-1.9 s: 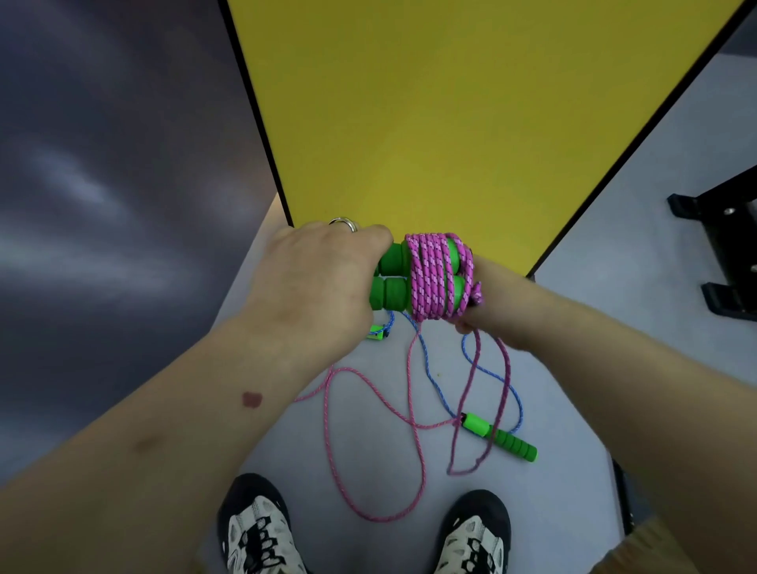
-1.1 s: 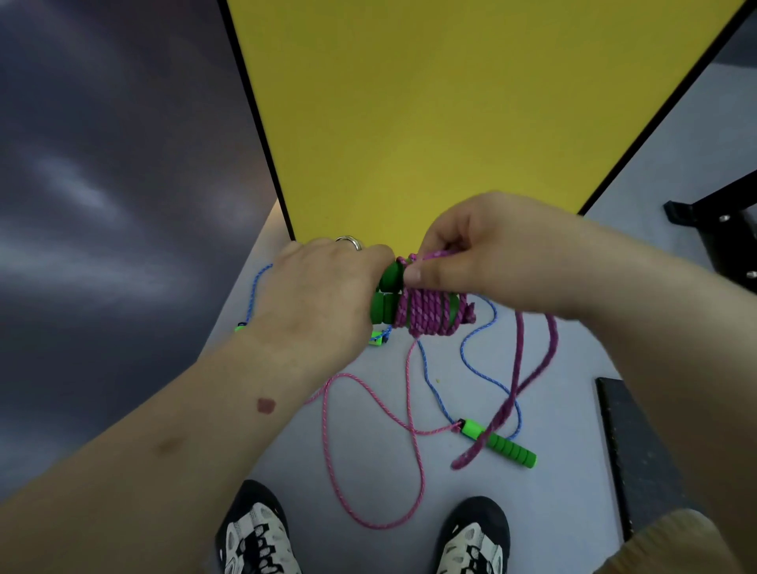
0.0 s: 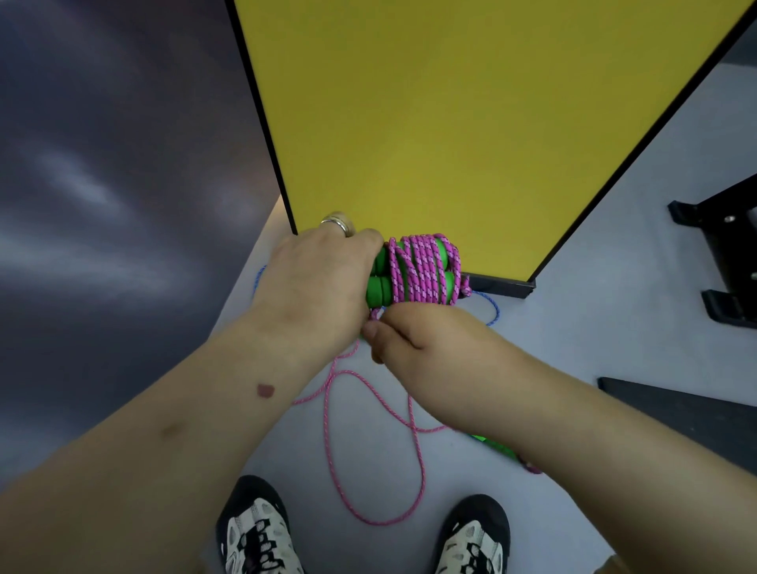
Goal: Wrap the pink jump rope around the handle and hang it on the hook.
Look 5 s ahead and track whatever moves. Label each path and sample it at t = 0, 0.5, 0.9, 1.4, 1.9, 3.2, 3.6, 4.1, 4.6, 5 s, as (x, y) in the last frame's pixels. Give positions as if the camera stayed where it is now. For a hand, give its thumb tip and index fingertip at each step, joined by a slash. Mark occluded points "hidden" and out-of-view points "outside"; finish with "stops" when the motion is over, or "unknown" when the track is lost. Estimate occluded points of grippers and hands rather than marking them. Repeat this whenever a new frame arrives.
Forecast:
purple-pink jump rope with green handles: (412, 271) (431, 292) (438, 293) (389, 195) (361, 188) (334, 182) (348, 189) (360, 199) (364, 201) (376, 210)
left hand: (350, 289)/(363, 263) (390, 300)/(392, 271) (394, 319)/(420, 230) (420, 221)/(370, 224) (397, 202)/(357, 209) (381, 200)/(339, 204) (392, 218)/(350, 213) (392, 292)/(375, 234) (373, 275)/(395, 258) (375, 277)/(402, 269)
right hand: (364, 323)/(393, 364) (399, 244)/(418, 237) (422, 235)/(435, 251) (385, 274)/(386, 301) (379, 296)/(377, 303) (377, 274)/(363, 273) (383, 286)/(377, 294) (387, 281)/(385, 289) (406, 270)/(405, 296) (414, 268)/(422, 282)

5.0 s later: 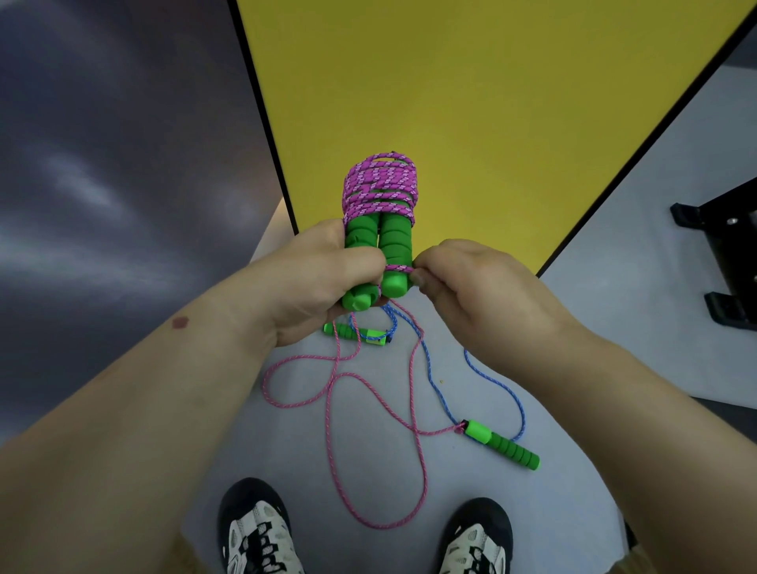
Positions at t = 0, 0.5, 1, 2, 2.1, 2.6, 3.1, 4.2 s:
purple-pink jump rope with green handles: (380, 213) (390, 210) (397, 212) (398, 246) (396, 250) (403, 243) (442, 301) hidden
left hand: (378, 280)/(406, 272) (388, 269)/(417, 259) (383, 270)/(414, 260) (434, 256)/(417, 228) (435, 266)/(422, 237) (423, 284)/(406, 224) (429, 200)/(444, 191) unknown
right hand: (417, 271)/(425, 285) (427, 263)/(411, 240) (422, 263)/(412, 252) (434, 233)/(439, 176) (418, 236)/(407, 224) (469, 173)/(461, 174) (476, 171)/(457, 178) unknown

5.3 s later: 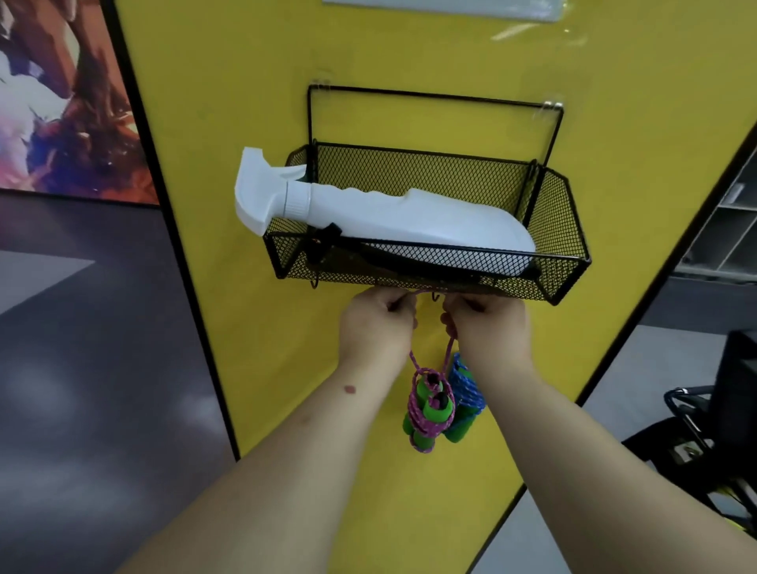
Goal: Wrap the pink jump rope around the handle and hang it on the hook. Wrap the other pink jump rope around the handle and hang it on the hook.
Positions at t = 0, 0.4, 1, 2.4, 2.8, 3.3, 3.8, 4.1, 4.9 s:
purple-pink jump rope with green handles: (429, 406) (422, 411) (404, 420) hidden hidden hidden hidden hidden hidden
left hand: (412, 297)/(420, 314) (410, 318)/(418, 326) (346, 500)/(335, 448) outside outside outside outside outside outside
right hand: (455, 303)/(448, 313) (451, 323)/(437, 322) (366, 504)/(384, 451) outside outside outside outside outside outside

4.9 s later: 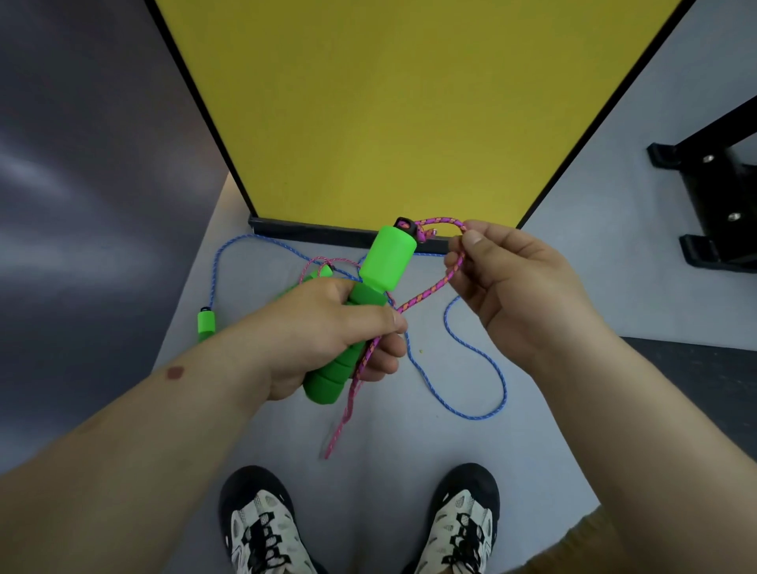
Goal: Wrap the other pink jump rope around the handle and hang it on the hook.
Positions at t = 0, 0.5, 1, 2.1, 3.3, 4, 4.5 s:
left hand: (403, 318)/(400, 329) (396, 302)/(397, 314) (399, 305)/(397, 314) (402, 309)/(401, 317) stops
right hand: (467, 239)/(459, 233) (418, 273)/(412, 258) (437, 259)/(432, 249) (408, 284)/(403, 267) (461, 242)/(459, 234) (427, 265)/(423, 256) (428, 260)/(422, 257)

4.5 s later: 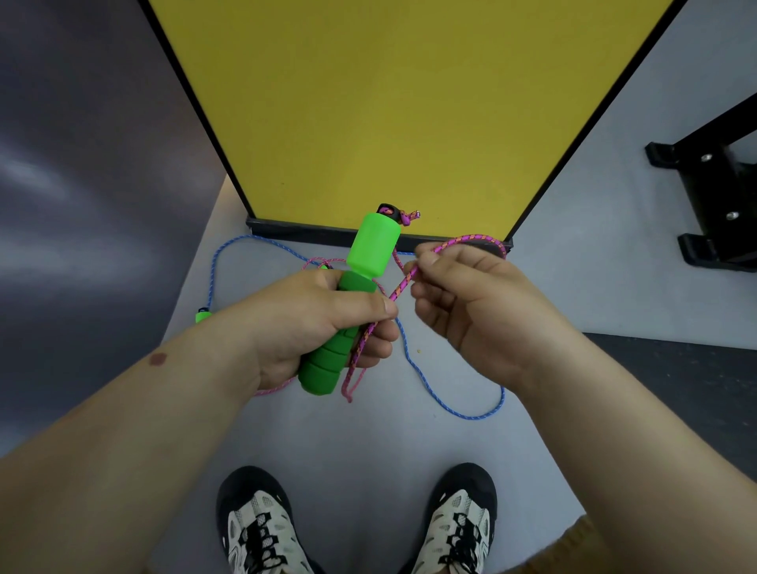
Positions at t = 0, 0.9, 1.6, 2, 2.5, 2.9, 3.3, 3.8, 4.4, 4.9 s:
right hand: (420, 260)/(414, 256) (408, 271)/(401, 268) (446, 245)/(442, 243) (411, 271)/(406, 264) (420, 261)/(415, 259) (427, 257)/(421, 254) (433, 249)/(429, 252) (428, 256)/(426, 252) (396, 285)/(392, 278) (458, 235)/(457, 237)

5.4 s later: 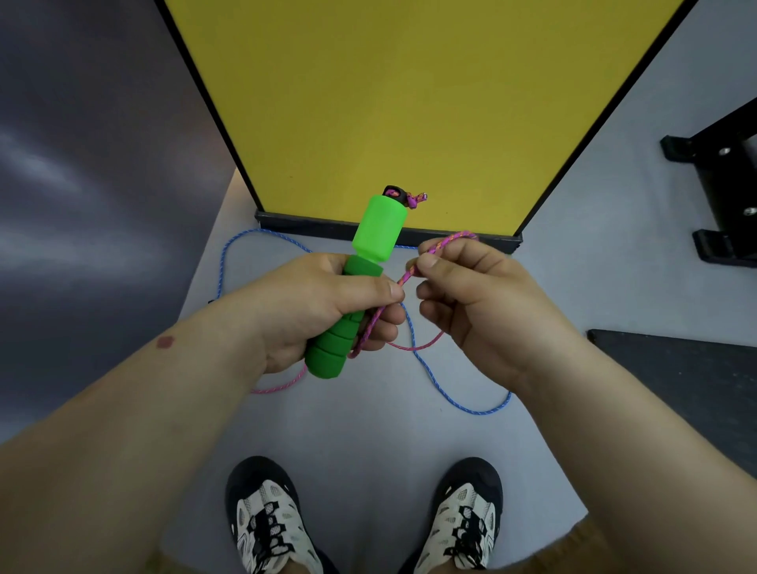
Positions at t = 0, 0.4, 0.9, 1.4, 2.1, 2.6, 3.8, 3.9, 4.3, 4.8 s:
right hand: (419, 263)/(415, 255) (450, 237)/(453, 241) (441, 246)/(441, 238) (405, 276)/(400, 264) (407, 274)/(403, 263) (458, 231)/(456, 233) (431, 251)/(431, 246) (451, 238)/(452, 234) (418, 265)/(413, 256) (461, 234)/(460, 226)

